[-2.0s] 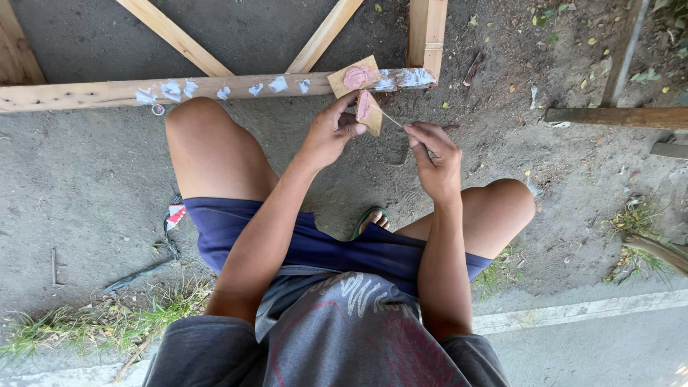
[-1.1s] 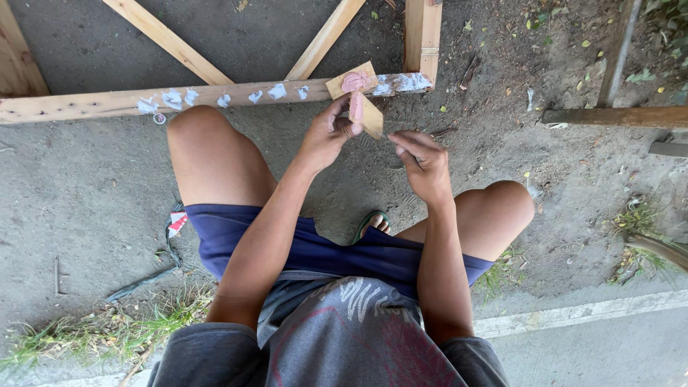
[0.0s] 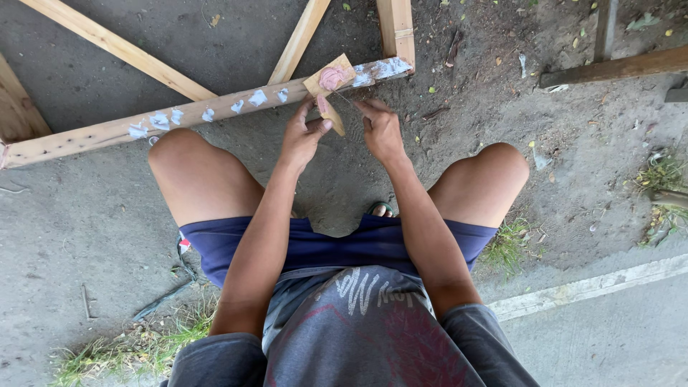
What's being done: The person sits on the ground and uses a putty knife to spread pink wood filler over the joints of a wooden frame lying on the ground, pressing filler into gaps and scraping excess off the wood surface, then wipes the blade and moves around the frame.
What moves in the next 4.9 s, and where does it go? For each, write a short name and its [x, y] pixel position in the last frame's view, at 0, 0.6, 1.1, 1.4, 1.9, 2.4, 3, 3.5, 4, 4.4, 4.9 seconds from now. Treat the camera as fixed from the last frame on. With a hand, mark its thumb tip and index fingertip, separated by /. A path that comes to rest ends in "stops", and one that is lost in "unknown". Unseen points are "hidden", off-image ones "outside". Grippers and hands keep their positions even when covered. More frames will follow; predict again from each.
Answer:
small wooden block coated with pink filler: [331, 115] [309, 92] [304, 88] [298, 85] [315, 89] [315, 90] [319, 96] [303, 90] [329, 114] [329, 110] [311, 99]
black-handled putty knife: [354, 103] [360, 113] [344, 112] [358, 108] [360, 114] [349, 113] [354, 121] [379, 98] [360, 96] [356, 103] [376, 103]
left hand: [334, 120]/[316, 91] [314, 104]/[291, 82] [312, 100]/[286, 80] [306, 97]/[280, 76] [322, 104]/[297, 80] [322, 102]/[298, 82] [320, 110]/[299, 83] [303, 94]/[285, 80] [333, 116]/[315, 92] [334, 109]/[319, 89] [292, 91]/[311, 96]
right hand: [365, 113]/[350, 93] [372, 130]/[365, 112] [350, 139]/[345, 118] [374, 134]/[364, 112] [373, 134]/[364, 111] [359, 136]/[352, 114] [371, 142]/[360, 121] [389, 118]/[381, 96] [373, 115]/[362, 94] [370, 118]/[356, 94] [383, 112]/[380, 96]

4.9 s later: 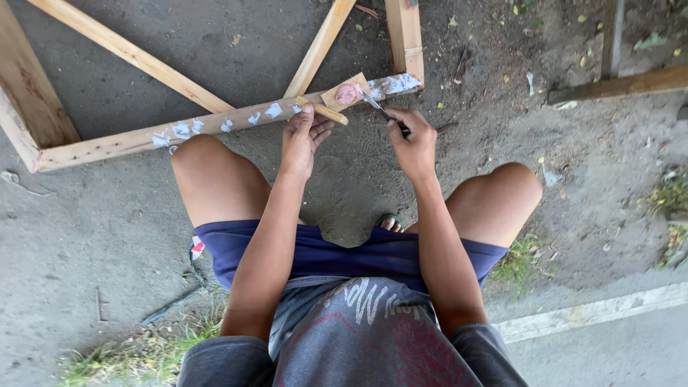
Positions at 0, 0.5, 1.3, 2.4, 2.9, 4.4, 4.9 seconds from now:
small wooden block coated with pink filler: [324, 111] [338, 126] [350, 129] [346, 130] [351, 134] [358, 132] [360, 111]
black-handled putty knife: [386, 115] [366, 140] [375, 139] [373, 138] [370, 138] [377, 159] [413, 148]
left hand: [306, 103]/[324, 109] [323, 107]/[340, 125] [336, 108]/[351, 131] [334, 106]/[350, 131] [342, 111]/[353, 135] [348, 116]/[357, 137] [351, 128]/[346, 91]
right hand: [393, 124]/[390, 109] [374, 148]/[370, 137] [382, 148]/[375, 140] [390, 146]/[374, 139] [394, 150]/[370, 140] [405, 165]/[383, 156] [425, 164]/[424, 147]

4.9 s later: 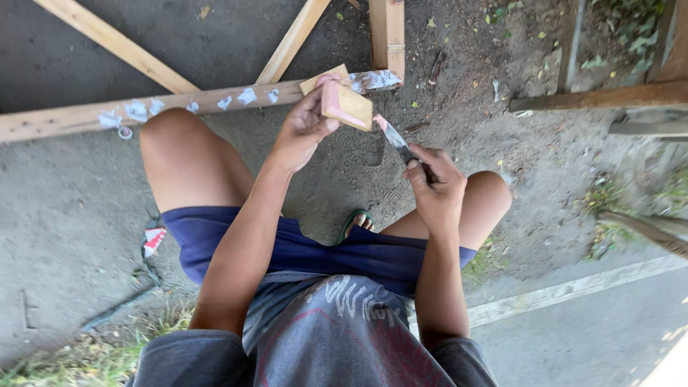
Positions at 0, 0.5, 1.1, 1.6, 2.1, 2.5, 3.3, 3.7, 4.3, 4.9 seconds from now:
small wooden block coated with pink filler: [347, 105] [352, 104] [351, 105] [351, 115] [356, 142] [352, 142] [352, 139] [349, 132] [312, 99] [323, 109]
black-handled putty knife: [401, 147] [386, 150] [389, 144] [390, 145] [386, 144] [389, 141] [373, 148] [369, 164] [447, 110] [422, 87]
left hand: [337, 122]/[332, 83] [348, 126]/[338, 83] [350, 129]/[339, 85] [339, 126]/[338, 96] [337, 128]/[357, 132] [334, 126]/[357, 131] [334, 122]/[355, 127] [330, 117]/[353, 119] [290, 90]/[308, 84] [308, 100]/[318, 94]
right hand: [412, 164]/[412, 147] [391, 160]/[393, 142] [393, 155]/[396, 138] [398, 160]/[399, 142] [400, 164]/[393, 147] [404, 164]/[397, 144] [393, 168]/[382, 151] [388, 181]/[376, 165] [453, 129]/[452, 116] [430, 102]/[429, 89]

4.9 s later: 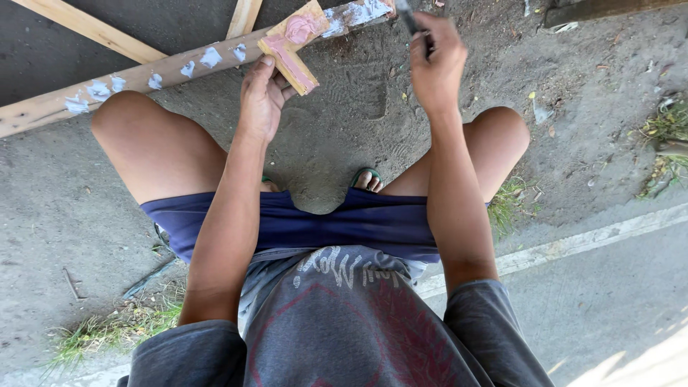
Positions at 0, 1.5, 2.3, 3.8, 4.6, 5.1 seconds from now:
small wooden block coated with pink filler: [289, 63] [275, 65] [288, 79] [293, 83] [270, 61] [284, 74]
black-handled putty knife: [407, 16] [348, 55] [331, 72] [355, 89] [362, 37] [338, 45]
left hand: [267, 55]/[282, 45] [247, 53]/[266, 38] [259, 69]/[284, 60] [263, 72]/[290, 59] [241, 56]/[261, 46] [269, 65]/[277, 60]
right hand: [420, 35]/[417, 17] [364, 67]/[353, 48] [354, 88]/[340, 70] [384, 103]/[367, 89] [386, 63]/[375, 40] [357, 66]/[343, 45]

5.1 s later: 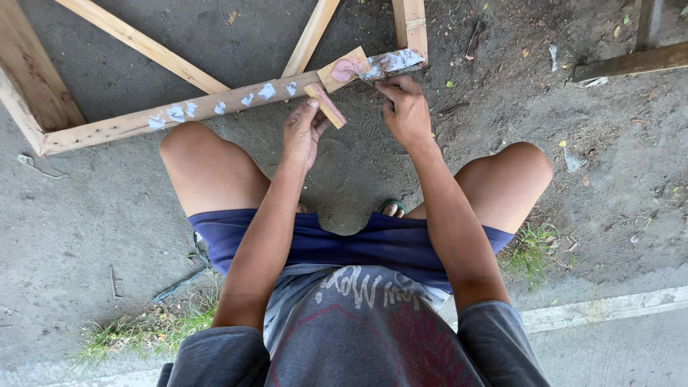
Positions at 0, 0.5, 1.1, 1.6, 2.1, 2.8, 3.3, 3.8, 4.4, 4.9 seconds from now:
small wooden block coated with pink filler: [326, 105] [338, 106] [326, 104] [294, 94] [308, 118] [339, 135] [341, 136] [343, 144] [326, 118] [308, 101]
black-handled putty knife: [374, 85] [360, 89] [358, 91] [446, 50] [418, 93] [374, 117] [387, 114] [380, 120] [394, 94] [370, 84]
left hand: [314, 97]/[321, 94] [330, 95]/[337, 93] [314, 92]/[321, 89] [271, 94]/[289, 82] [307, 139]/[285, 103] [332, 153]/[332, 140] [333, 158]/[339, 151] [333, 171]/[340, 152] [323, 142]/[318, 116] [309, 124]/[295, 92]
right hand: [389, 102]/[379, 85] [377, 101]/[360, 83] [373, 105]/[357, 87] [451, 71]/[452, 47] [428, 112]/[424, 92] [391, 141]/[381, 121] [408, 138]/[396, 119] [405, 140]/[392, 123] [414, 111]/[405, 98] [390, 102]/[377, 85]

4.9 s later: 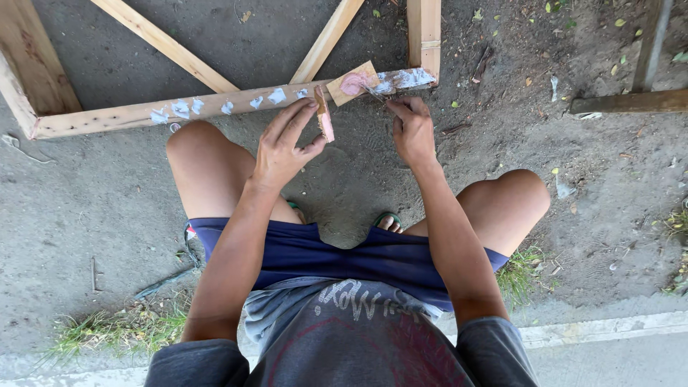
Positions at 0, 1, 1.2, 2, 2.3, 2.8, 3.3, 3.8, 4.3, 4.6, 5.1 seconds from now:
small wooden block coated with pink filler: [324, 114] [324, 109] [323, 107] [347, 125] [346, 126] [351, 132] [358, 135] [349, 132] [352, 132] [355, 136] [333, 115]
black-handled putty knife: [383, 100] [380, 116] [377, 114] [374, 110] [378, 112] [391, 110] [395, 117] [375, 127] [393, 120] [396, 117] [413, 97]
left hand: [322, 135]/[313, 104] [325, 131]/[313, 101] [323, 128]/[311, 100] [340, 155]/[342, 134] [343, 156]/[343, 131] [342, 162]/[347, 141] [345, 164]/[357, 145] [342, 157]/[344, 136] [344, 160]/[346, 140] [344, 167]/[351, 148] [332, 133]/[331, 112]
right hand: [400, 119]/[390, 102] [388, 119]/[383, 106] [385, 124]/[380, 111] [385, 126]/[378, 108] [397, 132]/[384, 117] [411, 131]/[399, 113] [414, 135]/[403, 117] [387, 149]/[380, 131] [408, 144]/[398, 125] [413, 141]/[402, 119] [425, 127]/[429, 103]

